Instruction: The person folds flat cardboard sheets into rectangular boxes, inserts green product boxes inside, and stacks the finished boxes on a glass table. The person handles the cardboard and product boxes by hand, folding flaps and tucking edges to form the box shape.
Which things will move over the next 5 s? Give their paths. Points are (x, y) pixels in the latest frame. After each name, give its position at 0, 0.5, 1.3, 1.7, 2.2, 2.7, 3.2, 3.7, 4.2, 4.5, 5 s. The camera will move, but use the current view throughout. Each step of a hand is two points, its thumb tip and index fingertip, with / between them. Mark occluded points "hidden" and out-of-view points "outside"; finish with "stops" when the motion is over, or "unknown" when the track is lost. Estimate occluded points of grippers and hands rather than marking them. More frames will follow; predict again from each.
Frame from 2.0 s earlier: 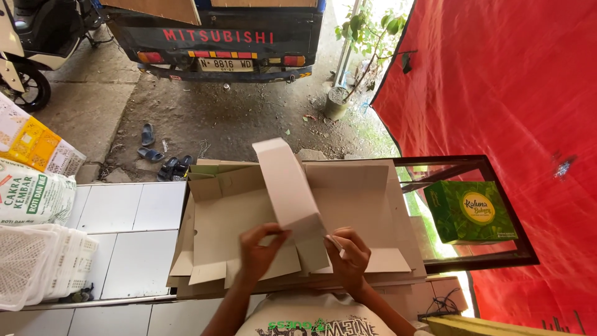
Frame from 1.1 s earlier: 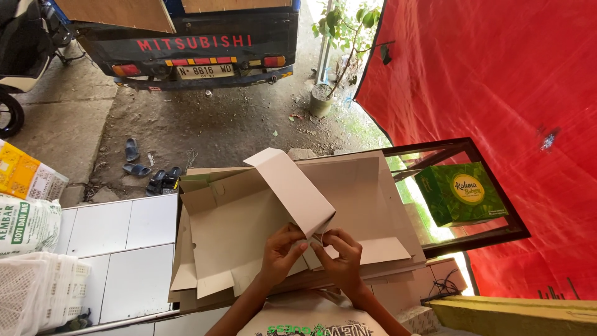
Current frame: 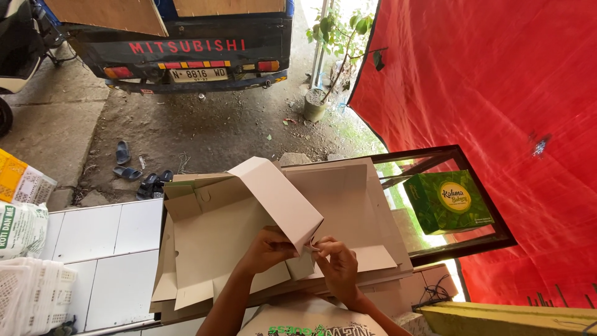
green and white bakery box with fold-out flaps: (271, 213) (289, 216) (288, 217) (302, 217) (268, 206) (277, 190) (285, 193) (280, 200) (281, 199) (286, 193) (290, 194)
left hand: (295, 254)/(298, 247) (289, 263)/(295, 240) (298, 263)/(306, 240) (310, 250)/(319, 220) (271, 226)/(277, 201) (332, 283)/(325, 270) (312, 270)/(306, 273) (321, 263)/(311, 255) (315, 264)/(316, 255) (315, 259)/(313, 251) (318, 260)/(318, 253)
right hand: (316, 255)/(325, 251) (298, 290)/(307, 277) (300, 285)/(313, 271) (301, 280)/(320, 252) (301, 289)/(299, 291) (344, 225)/(348, 197) (336, 245)/(332, 251) (321, 254)/(325, 231) (322, 257)/(326, 234) (330, 254)/(328, 254) (333, 255)/(332, 257)

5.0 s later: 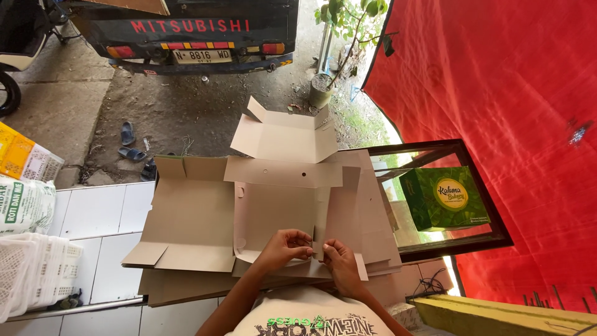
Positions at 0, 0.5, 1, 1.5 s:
green and white bakery box with fold-out flaps: (284, 182) (292, 186) (300, 187) (294, 193)
left hand: (309, 249)/(310, 242) (319, 255)/(316, 251) (321, 256)/(322, 249) (298, 235)/(297, 219)
right hand: (326, 245)/(324, 247) (329, 249)/(327, 245) (326, 255)/(338, 230) (318, 227)/(330, 187)

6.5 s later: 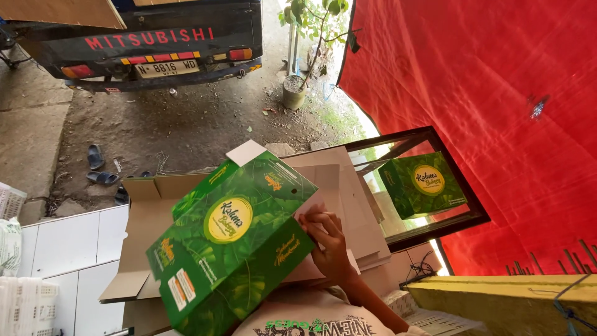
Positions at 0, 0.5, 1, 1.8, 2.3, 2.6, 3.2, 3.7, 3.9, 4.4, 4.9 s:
green and white bakery box with fold-out flaps: (233, 238) (237, 206) (278, 204) (281, 199) (281, 205) (276, 207) (264, 227) (223, 183) (217, 183) (240, 199) (242, 209)
right hand: (303, 231)/(301, 216) (288, 279)/(287, 253) (284, 269)/(287, 235) (311, 237)/(315, 230) (323, 236)/(328, 230) (322, 252)/(331, 239) (303, 291)/(305, 245) (289, 266)/(278, 252) (302, 241)/(291, 201) (294, 219)/(293, 226) (288, 228)/(288, 230)

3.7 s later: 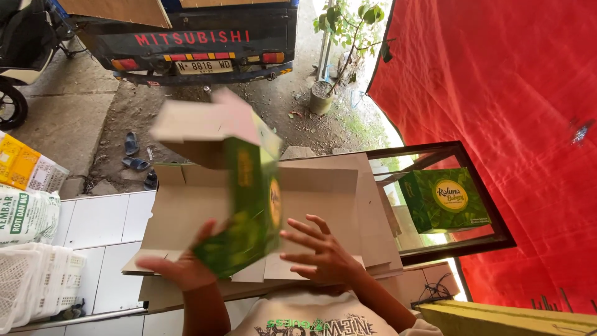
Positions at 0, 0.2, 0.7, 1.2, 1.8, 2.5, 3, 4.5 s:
green and white bakery box with fold-out flaps: (233, 182) (227, 181) (250, 199) (250, 209) (241, 214) (235, 214) (236, 207) (269, 208)
left hand: (143, 261)/(211, 223) (293, 264)/(290, 213) (265, 234)/(263, 232) (279, 246)/(280, 235) (266, 251)/(268, 236) (269, 249)/(268, 241) (270, 250)/(269, 242) (307, 235)/(301, 230)
right hand: (289, 271)/(279, 257) (304, 249)/(298, 207) (301, 225)/(299, 232) (294, 234)/(293, 235) (281, 244)/(284, 250) (280, 245)/(276, 247) (280, 247)/(277, 252) (312, 231)/(317, 221)

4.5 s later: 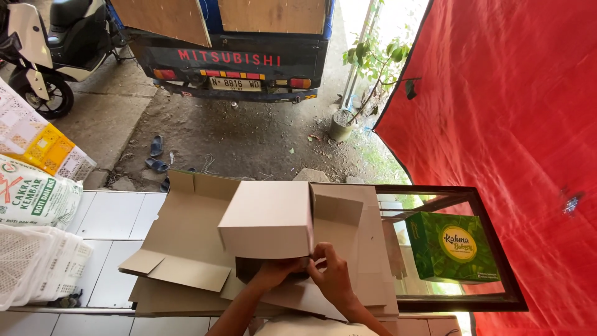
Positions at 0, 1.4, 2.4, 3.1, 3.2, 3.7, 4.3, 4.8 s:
green and white bakery box with fold-out flaps: (271, 229) (265, 234) (285, 237) (287, 240) (288, 240) (285, 238) (306, 217) (299, 247)
left hand: (305, 262)/(300, 256) (332, 261)/(300, 206) (310, 232)/(311, 218) (312, 236)/(314, 225) (311, 238)/(311, 225) (313, 243)/(320, 230) (320, 258)/(326, 254) (266, 253)/(248, 228)
right hand: (309, 259)/(316, 250) (319, 217)/(315, 219) (330, 236)/(330, 229) (329, 236)/(331, 232) (330, 239)/(334, 233) (331, 247)/(332, 237) (399, 241)/(380, 225) (332, 255)/(335, 226)

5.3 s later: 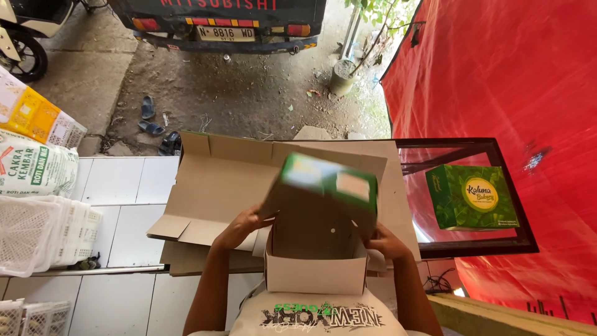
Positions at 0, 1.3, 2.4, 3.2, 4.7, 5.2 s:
green and white bakery box with fold-out flaps: (317, 222) (312, 225) (317, 226) (319, 211) (477, 164) (310, 193)
closed green Kaluna Bakery box: (472, 197) (472, 197) (472, 197) (472, 197) (426, 132) hidden
left hand: (258, 217)/(273, 205) (264, 212)/(268, 183) (293, 260)/(267, 199) (277, 213)/(275, 208) (437, 168)/(413, 136) (264, 201)/(274, 193)
right hand: (363, 243)/(356, 223) (331, 252)/(336, 228) (341, 243)/(365, 184) (365, 235)/(368, 231) (512, 222)/(503, 192) (359, 222)/(353, 190)

